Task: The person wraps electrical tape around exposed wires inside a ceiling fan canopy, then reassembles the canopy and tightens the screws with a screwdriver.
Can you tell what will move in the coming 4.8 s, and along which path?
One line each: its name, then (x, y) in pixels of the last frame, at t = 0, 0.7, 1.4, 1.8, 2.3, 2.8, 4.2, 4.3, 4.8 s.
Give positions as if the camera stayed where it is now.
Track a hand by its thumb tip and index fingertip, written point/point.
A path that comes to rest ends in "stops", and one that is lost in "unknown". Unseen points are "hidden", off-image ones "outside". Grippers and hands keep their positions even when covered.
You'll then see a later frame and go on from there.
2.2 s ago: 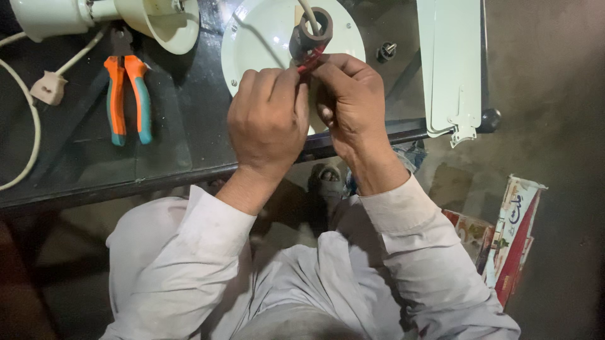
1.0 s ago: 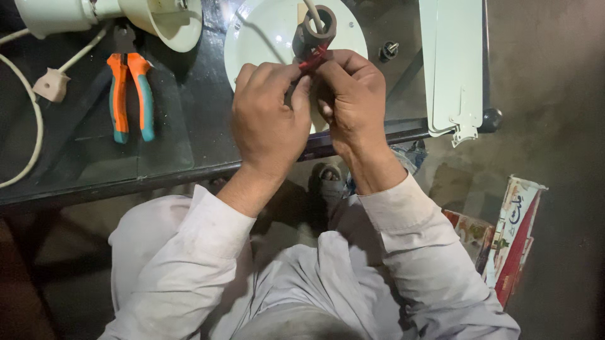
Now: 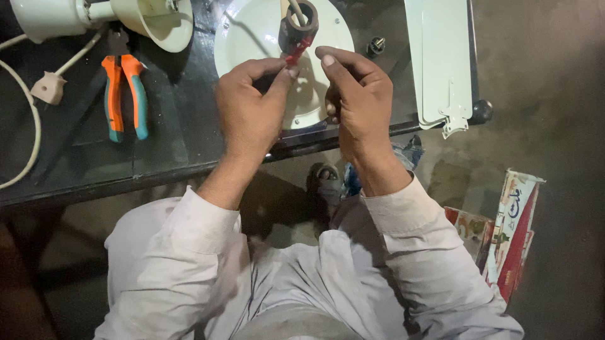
cream bell-shaped fan canopy: (159, 18) (159, 18) (159, 18) (159, 18) outside outside (352, 34) stops
white downrod with canopy: (53, 16) (53, 16) (53, 16) (53, 16) outside outside (25, 18) (39, 17) (88, 16)
red taped wire ends: (297, 53) (291, 46) (300, 51) (304, 61) (326, 50) hidden hidden hidden hidden
left hand: (290, 71)/(289, 66) (278, 54)/(282, 55) (289, 74)/(282, 56) (297, 77)/(287, 63) (218, 22)/outside (178, 21)/outside outside outside outside
right hand: (326, 61)/(318, 55) (352, 63)/(344, 59) (332, 58)/(341, 48) (324, 62)/(329, 43) (370, 38)/(381, 17) (253, 77)/(234, 6) (325, 76)/outside (324, 71)/outside (308, 79)/(354, 5)

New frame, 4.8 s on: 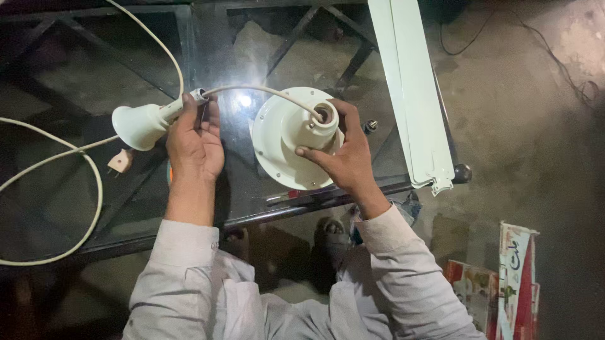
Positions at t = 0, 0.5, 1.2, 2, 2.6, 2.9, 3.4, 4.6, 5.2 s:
cream bell-shaped fan canopy: (315, 127) (310, 129) (303, 119) (303, 122) (302, 121) (301, 124) (297, 112) (274, 102) (279, 107)
white downrod with canopy: (144, 125) (150, 117) (149, 111) stops
left hand: (187, 97)/(190, 96) (199, 115)/(204, 110) (297, 148)/(278, 107) (298, 141)/(278, 102) (298, 143)/(282, 104) (284, 149)/(272, 98) (303, 134)/(276, 91) (259, 109)/(261, 92) (264, 115)/(263, 94)
right hand: (294, 155)/(324, 104) (290, 155)/(321, 105) (303, 150)/(314, 89) (301, 145)/(320, 88) (304, 142)/(319, 90) (295, 147)/(322, 94) (293, 141)/(326, 89) (302, 122)/(316, 95) (298, 146)/(327, 86)

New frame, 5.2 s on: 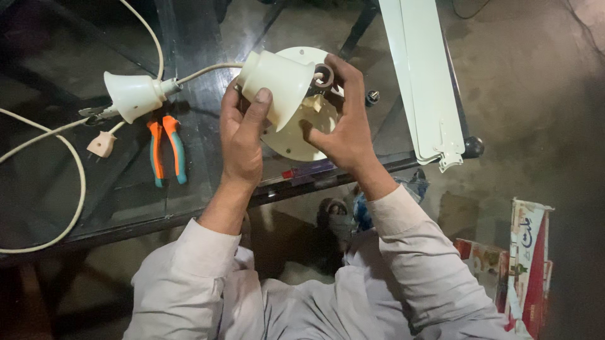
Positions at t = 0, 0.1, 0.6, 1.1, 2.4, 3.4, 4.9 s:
cream bell-shaped fan canopy: (278, 85) (278, 85) (278, 85) (280, 86) (287, 88) (290, 90) (305, 94)
left hand: (263, 95)/(261, 72) (265, 96)/(261, 72) (265, 95)/(262, 74) (265, 95)/(263, 73) (273, 100)/(269, 75) (278, 102)/(271, 74) (317, 116)/(291, 61)
right hand: (300, 128)/(331, 59) (292, 124)/(343, 59) (305, 111)/(322, 106) (314, 114)/(321, 104) (304, 112)/(336, 71) (306, 105)/(329, 69) (316, 132)/(328, 72)

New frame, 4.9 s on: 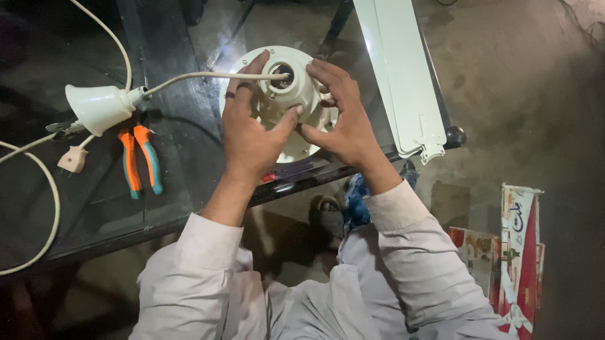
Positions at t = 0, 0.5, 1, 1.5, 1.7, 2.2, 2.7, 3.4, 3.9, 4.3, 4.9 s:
cream bell-shaped fan canopy: (287, 90) (290, 90) (289, 93) (290, 91) (292, 90) (291, 84) (260, 67) (285, 82) (292, 96) (291, 96) (292, 91)
left hand: (301, 111)/(269, 56) (302, 116)/(273, 59) (307, 118)/(277, 59) (303, 118)/(272, 65) (283, 102)/(275, 64) (296, 109)/(259, 54) (249, 78)/(236, 48) (284, 99)/(253, 52) (300, 124)/(285, 65) (299, 125)/(292, 69) (303, 117)/(286, 59)
right hand: (301, 128)/(309, 65) (300, 121)/(308, 63) (305, 133)/(306, 59) (297, 118)/(306, 60) (294, 124)/(306, 61) (283, 116)/(317, 56) (295, 108)/(322, 54) (292, 110)/(305, 71) (299, 130)/(310, 57) (302, 127)/(305, 62) (299, 116)/(305, 58)

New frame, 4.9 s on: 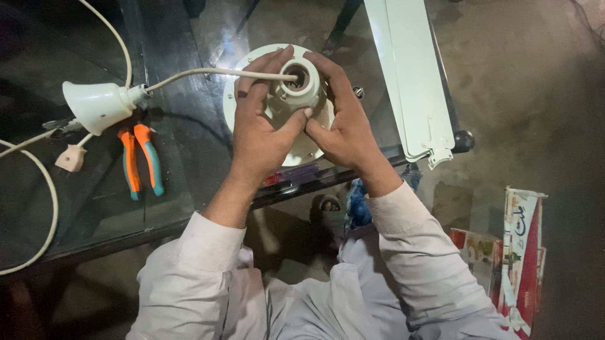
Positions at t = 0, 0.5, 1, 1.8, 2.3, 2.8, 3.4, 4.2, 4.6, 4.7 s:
cream bell-shaped fan canopy: (297, 90) (297, 91) (297, 91) (296, 96) stops
left hand: (308, 117)/(292, 56) (306, 109)/(293, 62) (314, 109)/(283, 65) (308, 114)/(294, 64) (314, 113)/(284, 64) (313, 119)/(294, 71) (314, 117)/(292, 70) (314, 116)/(299, 77) (317, 116)/(300, 77) (315, 116)/(302, 83)
right hand: (304, 116)/(310, 55) (305, 120)/(312, 61) (309, 119)/(312, 55) (308, 124)/(316, 66) (318, 132)/(326, 67) (314, 109)/(319, 103) stops

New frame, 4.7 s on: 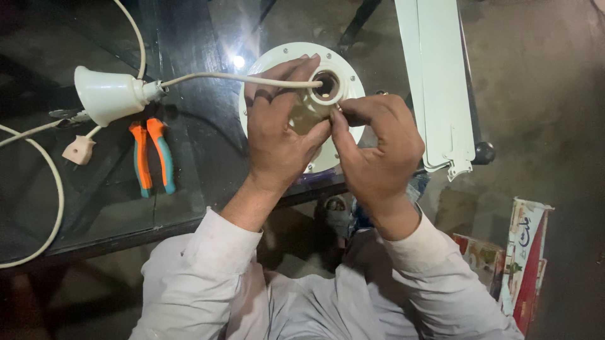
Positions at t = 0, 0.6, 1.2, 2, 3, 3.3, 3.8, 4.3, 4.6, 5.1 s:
left hand: (333, 116)/(325, 81) (332, 119)/(319, 71) (331, 121)/(319, 73) (327, 121)/(318, 78) (327, 119)/(316, 71) (329, 117)/(319, 74) (330, 118)/(318, 71) (328, 119)/(320, 77) (331, 115)/(317, 70) (331, 117)/(321, 75)

